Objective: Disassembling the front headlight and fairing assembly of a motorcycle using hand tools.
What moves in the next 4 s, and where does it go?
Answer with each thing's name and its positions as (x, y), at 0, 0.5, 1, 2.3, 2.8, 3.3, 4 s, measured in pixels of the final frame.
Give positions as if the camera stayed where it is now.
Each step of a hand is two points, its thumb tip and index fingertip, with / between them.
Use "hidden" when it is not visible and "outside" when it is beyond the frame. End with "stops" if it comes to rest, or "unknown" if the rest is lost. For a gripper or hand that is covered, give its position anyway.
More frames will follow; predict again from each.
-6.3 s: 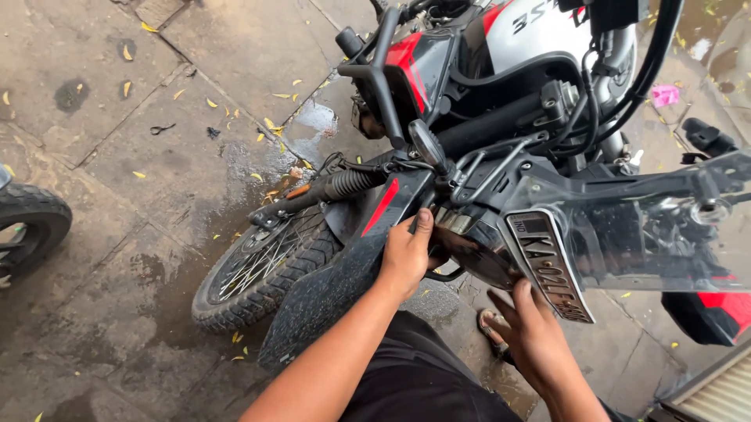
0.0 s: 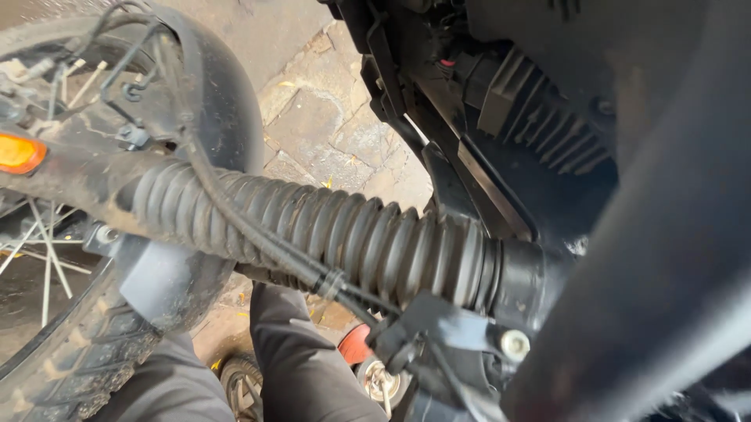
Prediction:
headlight assembly with windscreen and number plate: hidden outside (652, 272) (678, 141) (723, 168) (731, 173) (707, 178)

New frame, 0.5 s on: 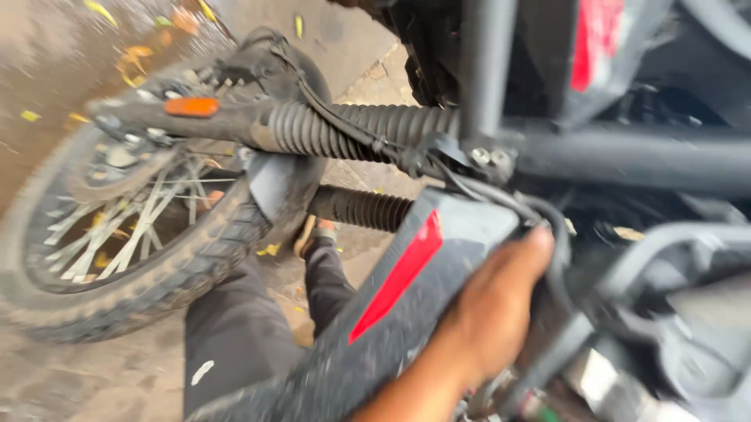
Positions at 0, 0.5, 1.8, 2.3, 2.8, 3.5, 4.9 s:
headlight assembly with windscreen and number plate: (669, 340) (592, 198) (583, 89) (622, 101) (626, 106) (609, 115) (619, 150)
left hand: (535, 240)/(561, 262) (458, 70)/(496, 96) (532, 106)/(576, 80) (575, 121)/(600, 104) (568, 133)/(592, 126) (553, 154)/(579, 131) (469, 162)/(522, 125)

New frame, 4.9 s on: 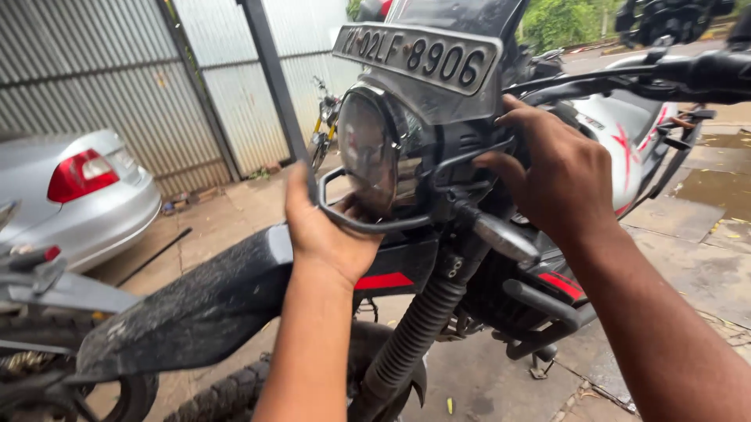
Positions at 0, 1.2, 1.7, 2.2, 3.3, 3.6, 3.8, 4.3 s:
headlight assembly with windscreen and number plate: (422, 123) (380, 113) (375, 144) (379, 86) (397, 89) stops
left hand: (295, 169)/(369, 164) (289, 86)/(334, 110) (268, 82)/(358, 97) (302, 110)/(335, 102) (326, 160)/(311, 126) (333, 73)/(316, 58) (335, 78)/(330, 62) (350, 80)/(322, 70)

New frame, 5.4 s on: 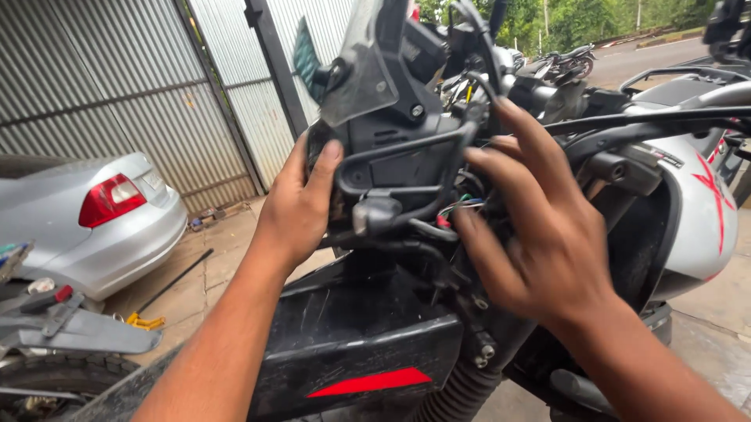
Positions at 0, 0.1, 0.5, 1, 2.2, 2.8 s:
headlight assembly with windscreen and number plate: (387, 129) (385, 134) (387, 141) (380, 140) (369, 142) (370, 143)
left hand: (336, 144)/(340, 129) (338, 143)/(340, 128) (345, 157)/(295, 141) (291, 129)/(356, 190) (274, 131)/(337, 163) (282, 127)/(314, 136)
right hand: (459, 213)/(477, 150) (465, 247)/(472, 164) (430, 236)/(437, 136) (436, 212)/(444, 135) (440, 229)/(420, 139) (479, 277)/(531, 188)

